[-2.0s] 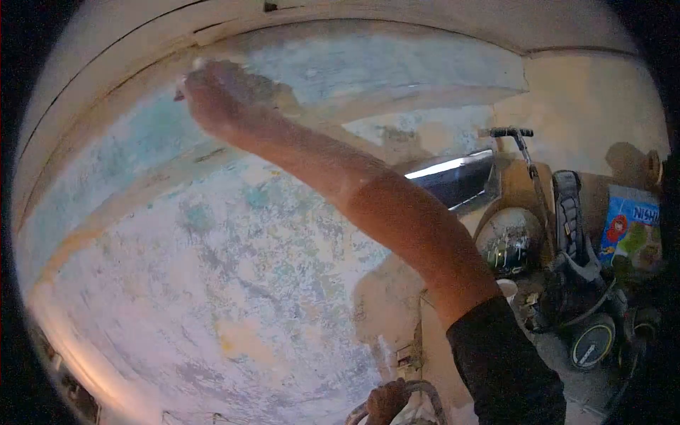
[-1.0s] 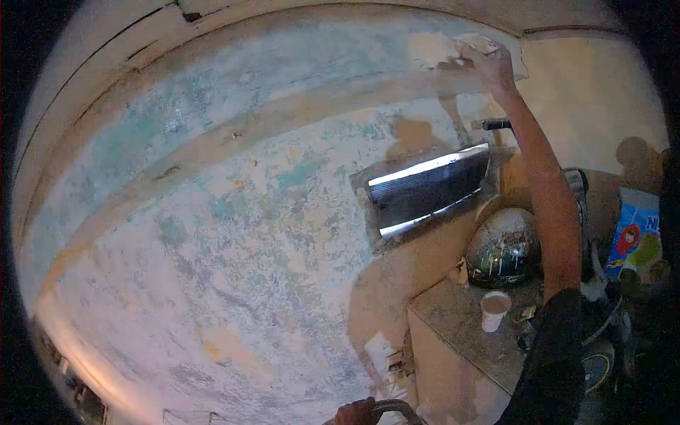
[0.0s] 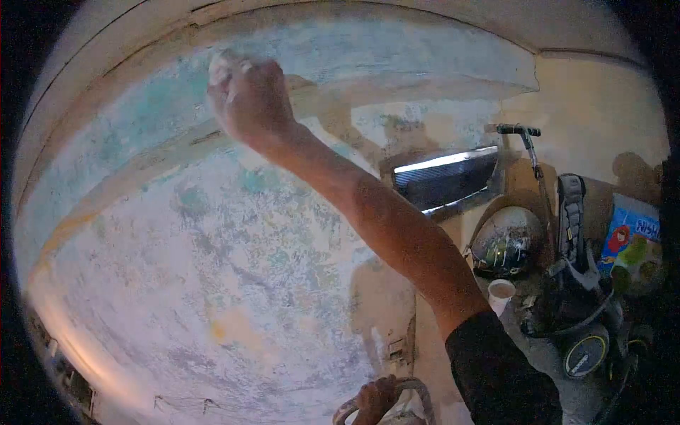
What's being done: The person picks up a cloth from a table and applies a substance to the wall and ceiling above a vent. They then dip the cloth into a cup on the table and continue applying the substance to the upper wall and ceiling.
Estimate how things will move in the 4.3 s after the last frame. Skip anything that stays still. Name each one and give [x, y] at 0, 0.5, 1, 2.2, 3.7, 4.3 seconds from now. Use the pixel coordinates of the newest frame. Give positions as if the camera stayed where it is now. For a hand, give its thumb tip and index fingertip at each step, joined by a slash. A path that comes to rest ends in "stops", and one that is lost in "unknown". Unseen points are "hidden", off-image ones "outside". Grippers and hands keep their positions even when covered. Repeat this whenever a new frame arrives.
wide paint brush coated in white: [223, 68] [315, 52] [431, 24] [215, 32] [184, 44] [341, 35]
right hand: [222, 80]/[229, 76] [338, 42]/[336, 40] [419, 26]/[427, 24] [222, 18]/[225, 24] [174, 56]/[177, 46] [357, 27]/[357, 24]

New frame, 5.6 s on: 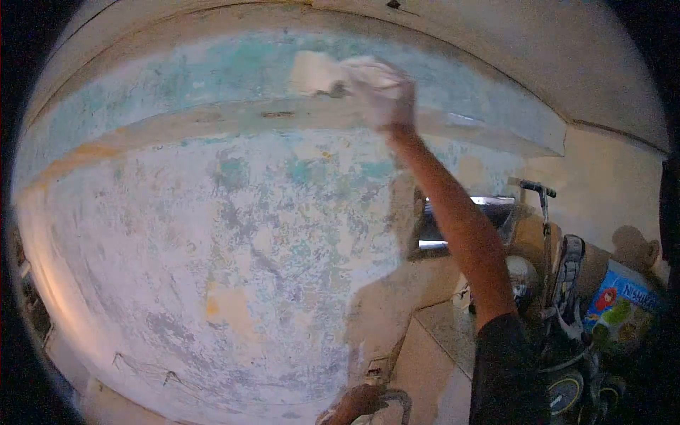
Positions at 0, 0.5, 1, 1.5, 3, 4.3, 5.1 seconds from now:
wide paint brush coated in white: [338, 72] [493, 98] [364, 48] [282, 13] [314, 63] [243, 92] [513, 143]
right hand: [344, 79]/[349, 68] [497, 101]/[501, 97] [353, 59]/[359, 51] [284, 10]/[291, 3] [317, 64]/[320, 55] [241, 104]/[242, 94] [510, 151]/[522, 148]

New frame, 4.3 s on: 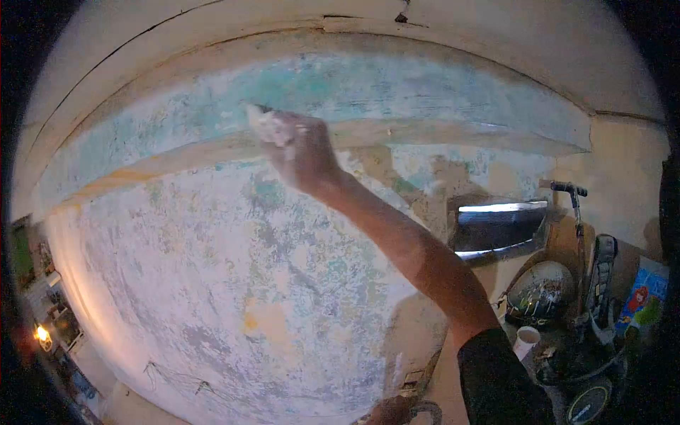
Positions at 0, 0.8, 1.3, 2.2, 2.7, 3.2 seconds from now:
wide paint brush coated in white: [268, 123] [538, 146] [458, 142] [484, 131] [569, 150] [568, 148]
left hand: [416, 411]/[416, 399] [424, 410]/[423, 400] stops
right hand: [267, 135]/[267, 125] [535, 154]/[547, 149] [449, 157]/[458, 145] [494, 146]/[493, 140] [571, 152]/[570, 149] [561, 152]/[566, 143]

